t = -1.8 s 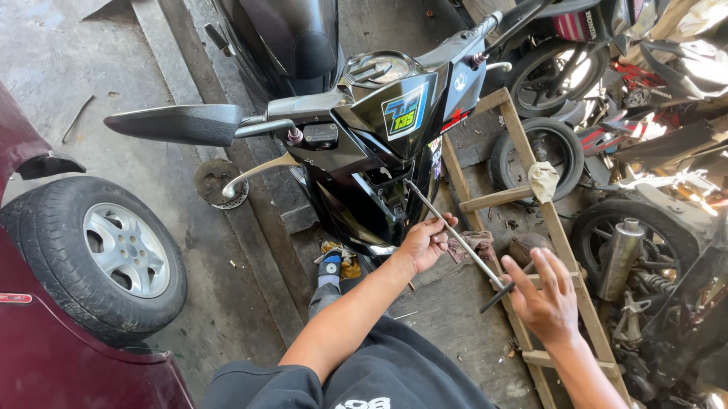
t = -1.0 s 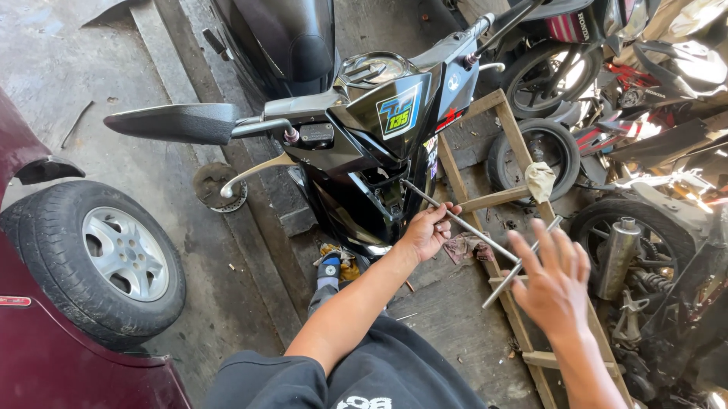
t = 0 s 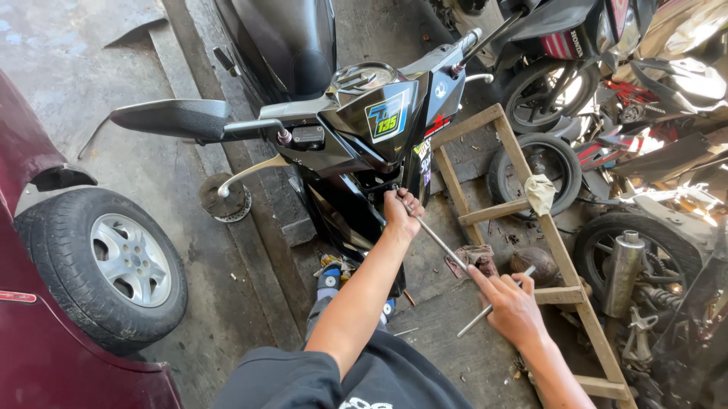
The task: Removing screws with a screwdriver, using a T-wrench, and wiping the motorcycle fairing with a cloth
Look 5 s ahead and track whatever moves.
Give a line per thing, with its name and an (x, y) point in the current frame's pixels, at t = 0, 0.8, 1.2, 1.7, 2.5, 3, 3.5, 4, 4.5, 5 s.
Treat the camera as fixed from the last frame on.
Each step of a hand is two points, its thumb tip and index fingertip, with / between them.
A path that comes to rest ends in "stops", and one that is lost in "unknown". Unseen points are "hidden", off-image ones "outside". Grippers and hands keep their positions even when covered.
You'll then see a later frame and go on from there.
metal T-handle socket wrench: (447, 250) (361, 303) (314, 274) (282, 251) (284, 250) (283, 247) (282, 248) (282, 246) (279, 248) (285, 265)
left hand: (394, 190)/(400, 192) (424, 257)/(418, 273) (368, 228)/(350, 247) (353, 203)/(340, 210) (355, 204)/(342, 212) (356, 203)/(342, 211) (355, 203)/(341, 213) (355, 201)/(341, 213) (354, 201)/(339, 216) (339, 225)/(313, 241)
right hand: (480, 291)/(471, 266) (418, 253)/(414, 241) (411, 211)/(411, 213) (395, 196)/(400, 191) (394, 193)/(395, 188) (393, 193)/(397, 192) (402, 186)/(402, 200) (396, 185)/(397, 197) (393, 188)/(400, 193) (401, 184)/(393, 201)

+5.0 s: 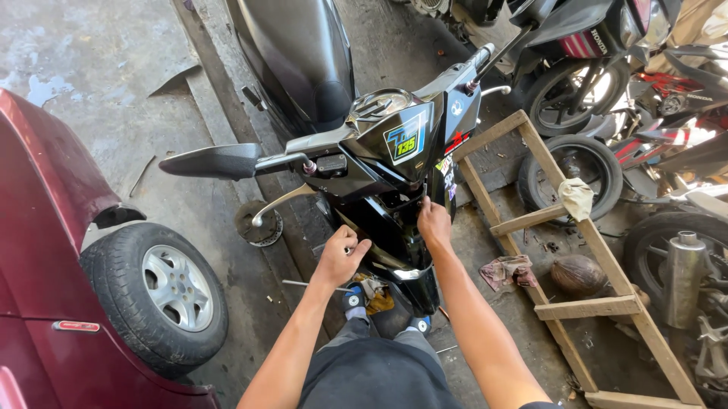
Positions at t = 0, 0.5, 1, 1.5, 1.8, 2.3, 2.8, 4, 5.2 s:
metal T-handle socket wrench: (321, 284) (369, 285) (347, 284) (321, 279) (324, 279) (326, 279) (327, 276) (328, 273) (321, 289)
left hand: (369, 242)/(346, 260) (379, 280)/(349, 270) (381, 261)/(351, 262) (382, 219)/(369, 225) (380, 220)/(370, 227) (382, 221)/(371, 228) (382, 220)/(370, 228) (382, 220)/(370, 226) (381, 218)/(367, 235)
right hand: (427, 198)/(420, 215) (357, 257)/(352, 240) (386, 233)/(387, 230) (402, 223)/(407, 216) (403, 222)/(406, 217) (401, 219)/(404, 218) (401, 218)/(407, 220) (400, 214)/(407, 222) (410, 215)/(398, 234)

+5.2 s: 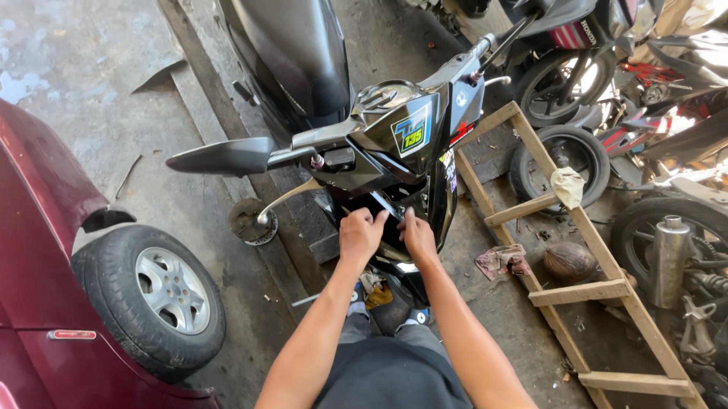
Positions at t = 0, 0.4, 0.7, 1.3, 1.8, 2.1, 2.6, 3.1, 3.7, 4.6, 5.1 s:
metal T-handle socket wrench: (325, 286) (412, 257) (460, 226) (457, 227) (457, 225) (456, 223) (448, 214) (475, 235) (471, 238) (479, 229) (484, 231)
left hand: (384, 213)/(370, 231) (433, 184)/(411, 205) (450, 218)/(454, 213) (442, 211)/(443, 209) (444, 211)/(445, 207) (442, 210)/(445, 206) (440, 209)/(445, 204) (440, 206)/(442, 208) (460, 217)/(463, 217) (464, 212)/(468, 209) (465, 210)/(468, 212)
right hand: (411, 209)/(398, 229) (406, 276)/(404, 267) (468, 250)/(468, 244) (470, 231)/(475, 244) (468, 228)/(476, 243) (469, 232)/(474, 241) (465, 229)/(464, 231) (542, 254)/(509, 220) (500, 242)/(497, 267) (531, 256)/(522, 219) (530, 267)/(513, 234)

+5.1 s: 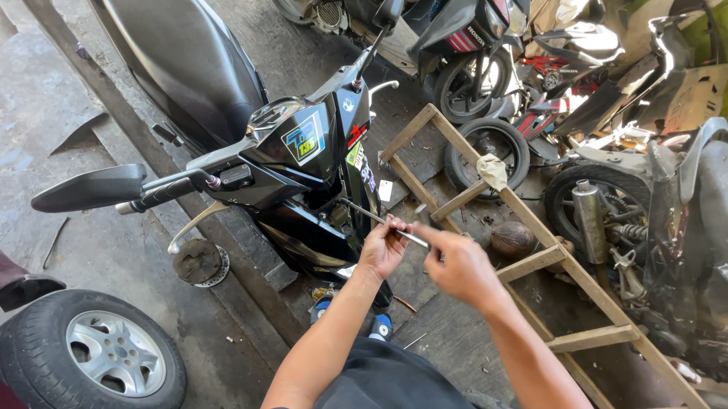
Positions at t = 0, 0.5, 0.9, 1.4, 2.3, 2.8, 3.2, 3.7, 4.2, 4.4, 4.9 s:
metal T-handle socket wrench: (398, 231) (390, 229) (394, 231) (392, 227) (391, 226) (393, 227) (393, 225) (372, 223) (380, 220) (383, 219) (386, 218)
left hand: (386, 215)/(389, 216) (382, 213)/(383, 217) (382, 214)/(384, 219) (380, 212)/(382, 219) (385, 210)/(386, 218) (385, 211)/(387, 219) (380, 214)/(406, 214) (414, 243)/(435, 229) (434, 248)/(450, 230) (439, 246)/(457, 233) (429, 236)/(452, 231)
right hand: (432, 255)/(412, 227) (420, 285)/(397, 259) (440, 278)/(434, 264) (435, 279)/(436, 273) (431, 250)/(418, 214) (408, 256)/(421, 235) (411, 227)/(423, 240) (392, 241)/(392, 222) (385, 231)/(397, 245) (385, 225)/(399, 239) (389, 211)/(406, 235)

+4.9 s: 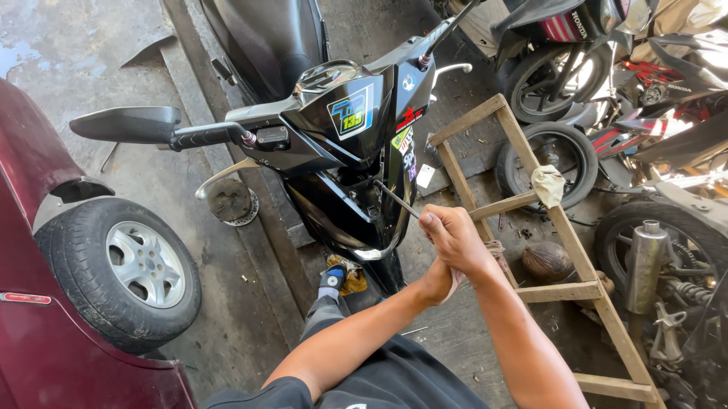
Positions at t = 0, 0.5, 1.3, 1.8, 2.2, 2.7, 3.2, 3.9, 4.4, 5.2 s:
metal T-handle socket wrench: (415, 214) (417, 213) (409, 249) (390, 246) (388, 240) (394, 239) (387, 241) (385, 241) (373, 230) (386, 243)
left hand: (455, 243)/(482, 243) (455, 243)/(472, 257) (408, 236)/(406, 234) (388, 231)/(388, 229) (388, 230)/(394, 222) (390, 223)/(392, 229) (380, 219)/(392, 224) (388, 224)/(391, 228) (393, 228)/(386, 234) (385, 222)/(384, 233)
right hand: (421, 211)/(432, 240) (425, 205)/(434, 237) (441, 290)/(433, 289) (403, 278)/(403, 265) (402, 274)/(408, 264) (404, 243)/(402, 251) (442, 267)/(449, 239) (438, 257)/(433, 237) (403, 297)/(386, 263) (443, 279)/(435, 247)

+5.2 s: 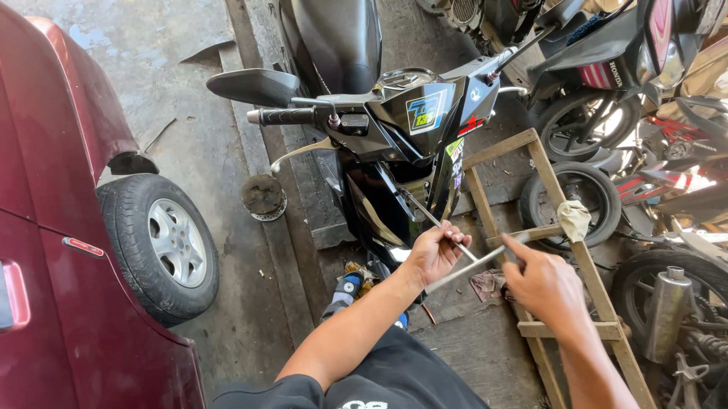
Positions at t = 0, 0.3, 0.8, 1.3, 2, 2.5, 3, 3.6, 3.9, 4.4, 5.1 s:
left hand: (443, 217)/(442, 227) (449, 218)/(450, 231) (448, 214)/(450, 227) (446, 214)/(448, 227) (445, 215)/(445, 225) (447, 213)/(449, 226) (441, 213)/(442, 220) (442, 208)/(439, 221) (435, 209)/(443, 217) (428, 209)/(436, 216) (468, 251)/(480, 285)
right hand: (511, 268)/(500, 239) (463, 319)/(446, 294) (464, 322)/(458, 314) (476, 321)/(462, 297) (480, 287)/(464, 231) (460, 305)/(436, 258) (457, 291)/(478, 312) (479, 265)/(452, 235) (465, 256)/(478, 264) (499, 255)/(492, 202) (467, 229)/(467, 235)

